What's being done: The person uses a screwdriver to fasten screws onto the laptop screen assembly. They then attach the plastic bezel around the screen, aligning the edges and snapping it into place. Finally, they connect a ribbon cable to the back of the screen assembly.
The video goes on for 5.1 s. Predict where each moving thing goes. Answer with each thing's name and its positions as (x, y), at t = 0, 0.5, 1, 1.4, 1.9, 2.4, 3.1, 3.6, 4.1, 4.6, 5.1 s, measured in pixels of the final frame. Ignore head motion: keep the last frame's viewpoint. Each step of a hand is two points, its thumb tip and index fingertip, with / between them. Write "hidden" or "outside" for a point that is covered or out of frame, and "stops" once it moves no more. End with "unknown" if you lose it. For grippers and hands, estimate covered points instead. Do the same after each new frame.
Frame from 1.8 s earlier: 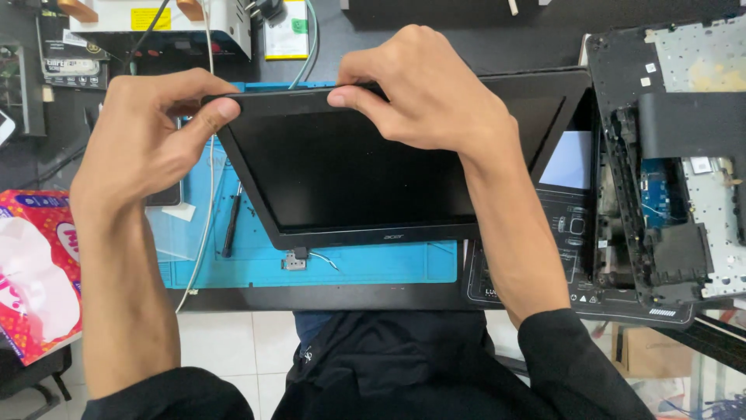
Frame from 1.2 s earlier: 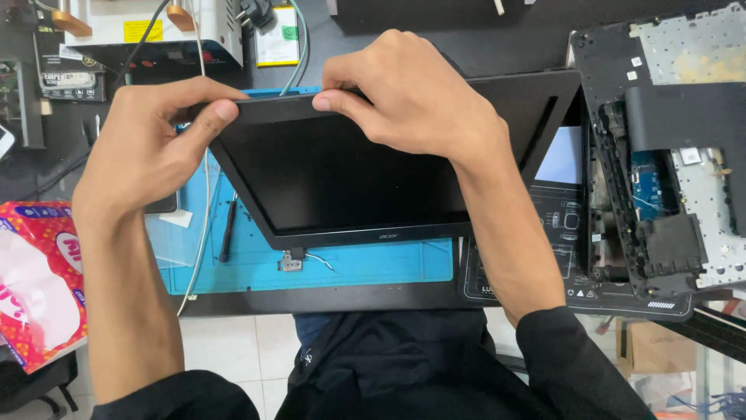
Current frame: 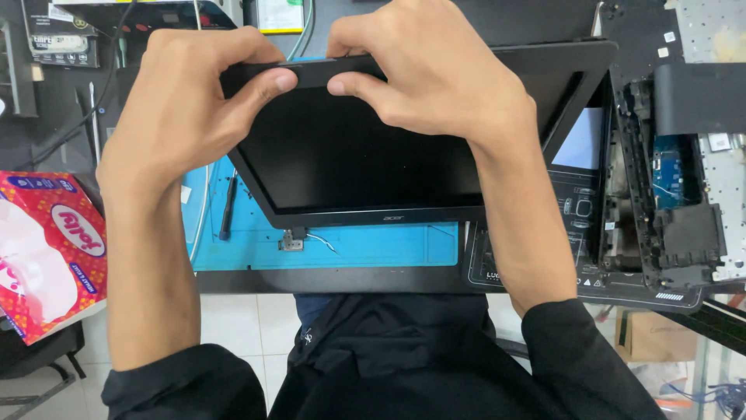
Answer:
black Acer laptop screen assembly: (394, 145) (387, 145) (404, 141) (409, 137) (414, 136) (408, 135) (407, 137) (407, 136) (410, 141) (401, 151) (401, 145)
left hand: (287, 76)/(272, 65) (321, 79)/(299, 65) (410, 63)/(389, 52) (453, 71)/(433, 57) (470, 63)/(448, 53) (460, 58)/(441, 54) (537, 67)/(503, 61) (432, 44)/(408, 52) (392, 55)/(364, 59) (312, 75)/(297, 73) (212, 67)/(226, 84)
right hand: (335, 89)/(345, 58) (407, 75)/(418, 57) (493, 64)/(499, 45) (545, 54)/(547, 48) (597, 60)/(573, 59) (591, 53)/(571, 61) (565, 59)/(562, 59) (575, 50)/(566, 55) (567, 55)/(578, 54) (548, 77)/(566, 70) (601, 67)/(591, 58)

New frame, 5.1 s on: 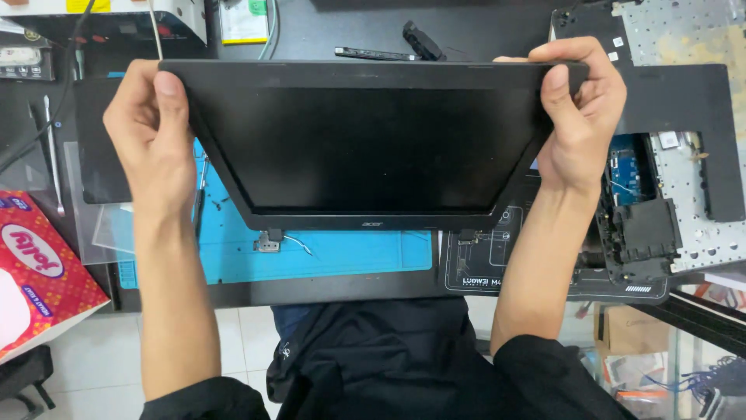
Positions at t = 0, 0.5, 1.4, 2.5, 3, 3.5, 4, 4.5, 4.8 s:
black Acer laptop screen assembly: (372, 149) (374, 156) (365, 143) (364, 155) (361, 154) (361, 131) (361, 111) (353, 125) (339, 122)
left hand: (179, 77)/(195, 95) (193, 109)/(201, 119) (175, 138)/(161, 146) (202, 173)/(194, 176) (215, 181)/(208, 179) (241, 188)/(231, 183) (255, 199)/(240, 177) (256, 210)/(237, 177) (248, 217)/(224, 184)
right hand: (550, 72)/(541, 64) (564, 119)/(556, 86) (556, 137)/(567, 130) (524, 167)/(533, 160) (507, 177)/(518, 168) (489, 180)/(508, 150) (505, 168)/(509, 143) (489, 202)/(492, 163) (480, 192)/(477, 173)

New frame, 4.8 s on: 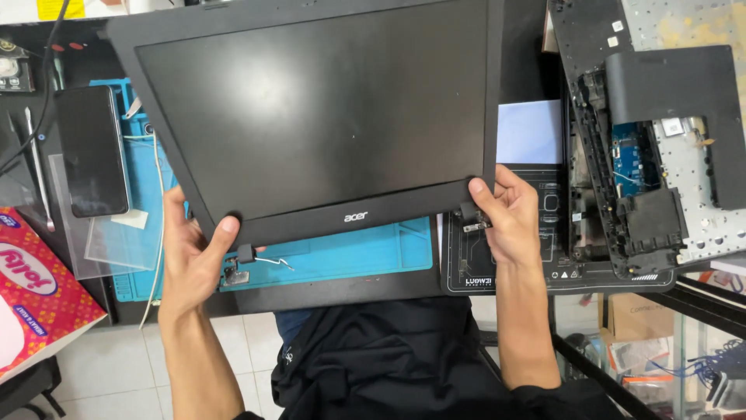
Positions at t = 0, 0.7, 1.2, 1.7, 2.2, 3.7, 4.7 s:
black Acer laptop screen assembly: (326, 114) (330, 121) (346, 125) (358, 166) (365, 166) (370, 155) (373, 147)
left hand: (237, 216)/(209, 182) (246, 224)/(208, 189) (227, 231)/(221, 192) (179, 228)/(200, 201) (103, 219)/(140, 208) (490, 216)/(485, 179) (505, 205)/(496, 169)
right hand: (473, 182)/(470, 162) (468, 191)/(469, 174) (499, 179)/(490, 170) (543, 215)/(531, 146) (546, 214)/(518, 177) (531, 214)/(531, 190) (529, 217)/(562, 195)

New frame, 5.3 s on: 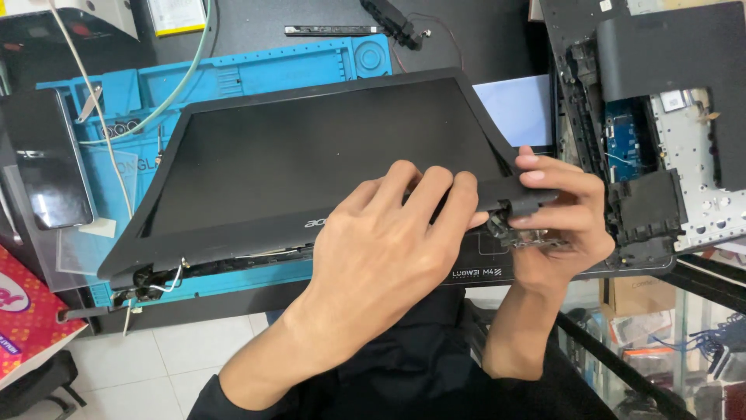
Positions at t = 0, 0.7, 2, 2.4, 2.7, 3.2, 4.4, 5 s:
left hand: (481, 220)/(458, 179) (494, 224)/(449, 179) (461, 228)/(481, 186) (467, 227)/(476, 188) (459, 228)/(472, 198) (488, 241)/(501, 229) (508, 230)/(524, 188) (512, 234)/(518, 204)
right hand: (498, 206)/(519, 210) (499, 205)/(515, 196) (501, 214)/(537, 200) (498, 228)/(524, 207) (499, 239)/(524, 214) (494, 236)/(529, 213) (532, 189)/(553, 191) (526, 230)/(533, 198)

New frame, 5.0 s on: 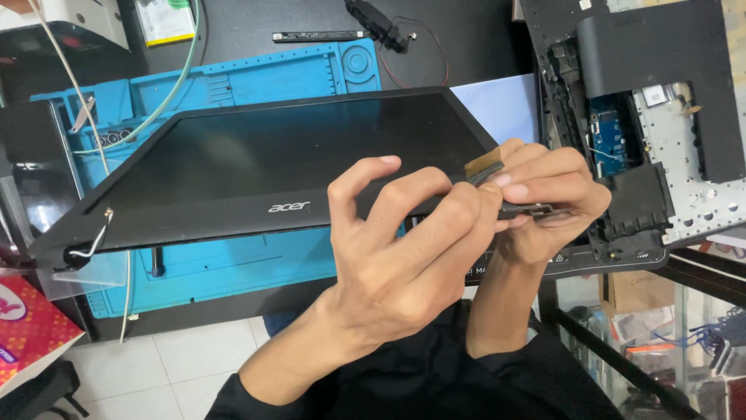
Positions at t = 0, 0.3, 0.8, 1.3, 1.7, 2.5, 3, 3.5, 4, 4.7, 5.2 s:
left hand: (491, 221)/(494, 190) (487, 221)/(493, 196) (485, 216)/(493, 177) (481, 214)/(487, 197) (477, 210)/(481, 174) (457, 203)/(452, 189) (433, 204)/(439, 178) (430, 204)/(437, 175) (410, 209)/(417, 186) (380, 197)/(378, 180) (378, 193)/(379, 180)
right hand: (508, 219)/(515, 188) (514, 229)/(519, 193) (501, 211)/(512, 181) (498, 217)/(510, 193) (499, 210)/(515, 179) (478, 210)/(490, 187) (482, 218)/(493, 198) (483, 213)/(505, 188) (507, 184)/(532, 167) (517, 190)/(541, 165) (522, 181)/(551, 162)

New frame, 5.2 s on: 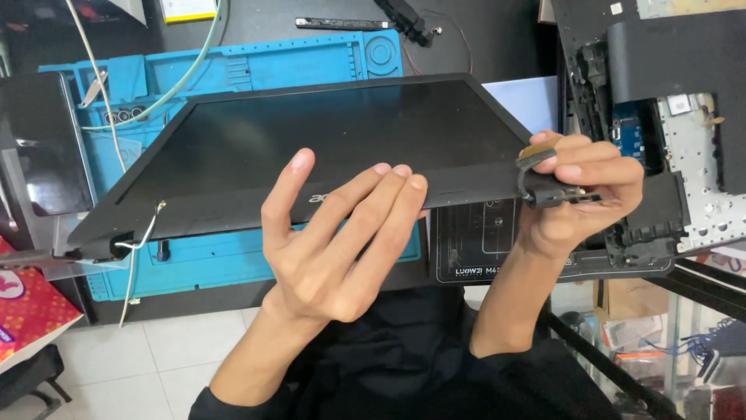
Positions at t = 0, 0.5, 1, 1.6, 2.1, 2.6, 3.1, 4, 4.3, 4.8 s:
black Acer laptop screen assembly: (331, 144) (329, 147) (320, 150) (316, 163) (305, 166) (299, 165) (296, 168) (271, 172) stops
left hand: (411, 188)/(415, 175) (378, 186)/(384, 186) (351, 195)/(351, 189) (307, 222)/(304, 210) (264, 221)/(263, 213) (228, 231)/(234, 219) (184, 253)/(138, 238) (169, 257)/(110, 225) (162, 261)/(73, 236) (123, 248)/(130, 239)
right hand: (547, 186)/(574, 169) (553, 188)/(582, 168) (638, 229)/(665, 204) (383, 206)/(365, 194) (343, 211)/(322, 200) (277, 223)/(266, 207) (278, 219)/(263, 211) (201, 218)/(198, 214) (196, 226)/(203, 220) (185, 229)/(191, 222)

